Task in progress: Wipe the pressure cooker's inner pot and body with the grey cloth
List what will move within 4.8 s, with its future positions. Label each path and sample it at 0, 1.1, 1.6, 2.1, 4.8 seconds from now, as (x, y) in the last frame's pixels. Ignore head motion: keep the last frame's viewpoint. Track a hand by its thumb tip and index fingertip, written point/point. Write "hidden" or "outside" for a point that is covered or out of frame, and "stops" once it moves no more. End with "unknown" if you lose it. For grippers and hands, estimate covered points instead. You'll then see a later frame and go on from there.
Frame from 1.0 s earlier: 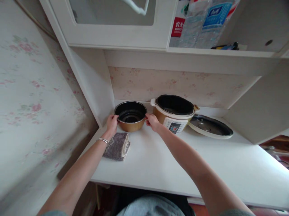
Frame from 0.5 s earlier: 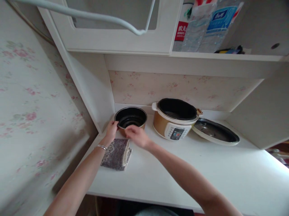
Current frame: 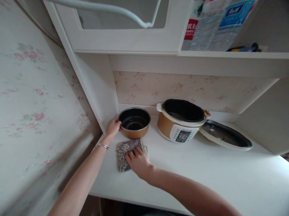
grey patterned cloth: (130, 154) (131, 117) (131, 127) (129, 125) (129, 121)
right hand: (130, 160)/(126, 154) (134, 122)/(130, 124) (126, 127)/(127, 126) (129, 127)/(128, 125) (128, 122)/(127, 122)

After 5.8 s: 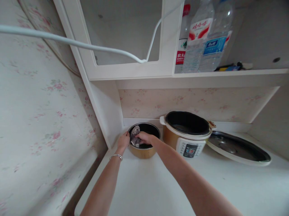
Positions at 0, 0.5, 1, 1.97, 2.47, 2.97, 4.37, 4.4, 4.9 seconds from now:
grey patterned cloth: (136, 137) (149, 138) (180, 152) (187, 127) (193, 120) (186, 127) hidden hidden (190, 127)
right hand: (136, 138)/(134, 137) (153, 136)/(151, 135) (183, 147)/(176, 145) (210, 177)/(204, 176) (210, 173)/(205, 173) (212, 173)/(208, 172) (206, 173)/(202, 176) (206, 173)/(202, 177) (205, 176)/(202, 178)

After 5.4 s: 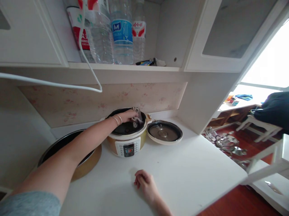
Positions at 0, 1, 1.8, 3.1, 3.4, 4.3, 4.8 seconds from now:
grey patterned cloth: (126, 124) (127, 118) (135, 115) (123, 127) (134, 118) (151, 175) (152, 178)
right hand: (138, 176)/(135, 178) (137, 179)/(133, 182) (137, 179)/(132, 182) (137, 182)/(131, 183) (137, 184)/(131, 185) (162, 180)/(153, 177) (154, 169)/(157, 162)

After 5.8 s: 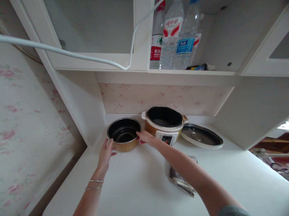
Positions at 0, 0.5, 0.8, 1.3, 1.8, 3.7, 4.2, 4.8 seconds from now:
gold inner pot with black interior: (124, 133) (123, 135) (132, 112) (166, 102) (165, 112) (164, 116) stops
left hand: (114, 140)/(110, 138) (116, 147)/(112, 141) (123, 129)/(119, 119) (157, 107)/(154, 103) unknown
right hand: (136, 132)/(137, 136) (141, 140)/(141, 140) (154, 124)/(153, 124) (184, 108)/(182, 112) (183, 112)/(182, 116) unknown

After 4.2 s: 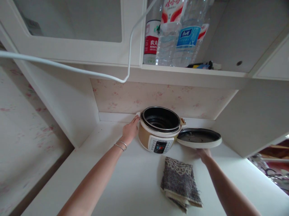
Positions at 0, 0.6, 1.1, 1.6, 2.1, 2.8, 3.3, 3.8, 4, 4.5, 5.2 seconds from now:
grey patterned cloth: (181, 183) (181, 183) (181, 183) (181, 183) (181, 183) (181, 183) (181, 183) (180, 178) (183, 172) (170, 104) (165, 101)
white and brown cooker lid: hidden hidden (182, 123) (160, 118) stops

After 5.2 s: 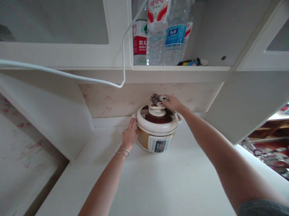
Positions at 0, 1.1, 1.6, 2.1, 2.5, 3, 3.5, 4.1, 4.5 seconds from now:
grey patterned cloth: (159, 100) (155, 113) (152, 113) (150, 112) (160, 117) (161, 120) (211, 140) (237, 158) (222, 165)
white and brown cooker lid: (157, 117) (157, 117) (157, 117) (157, 117) (157, 117) (157, 117) (158, 116) (187, 113) (194, 113)
gold and white pressure cooker body: (156, 134) (156, 134) (156, 134) (156, 134) (156, 134) (156, 134) (158, 134) (185, 130) (191, 130)
left hand: (134, 130)/(135, 119) (149, 120)/(150, 113) unknown
right hand: (163, 102)/(160, 97) (175, 121)/(172, 118) (171, 126)/(167, 123) (170, 126)/(167, 123) (170, 130)/(175, 118) (180, 129)/(171, 121) (222, 145)/(222, 140) (257, 167)/(255, 164) (239, 179)/(245, 177)

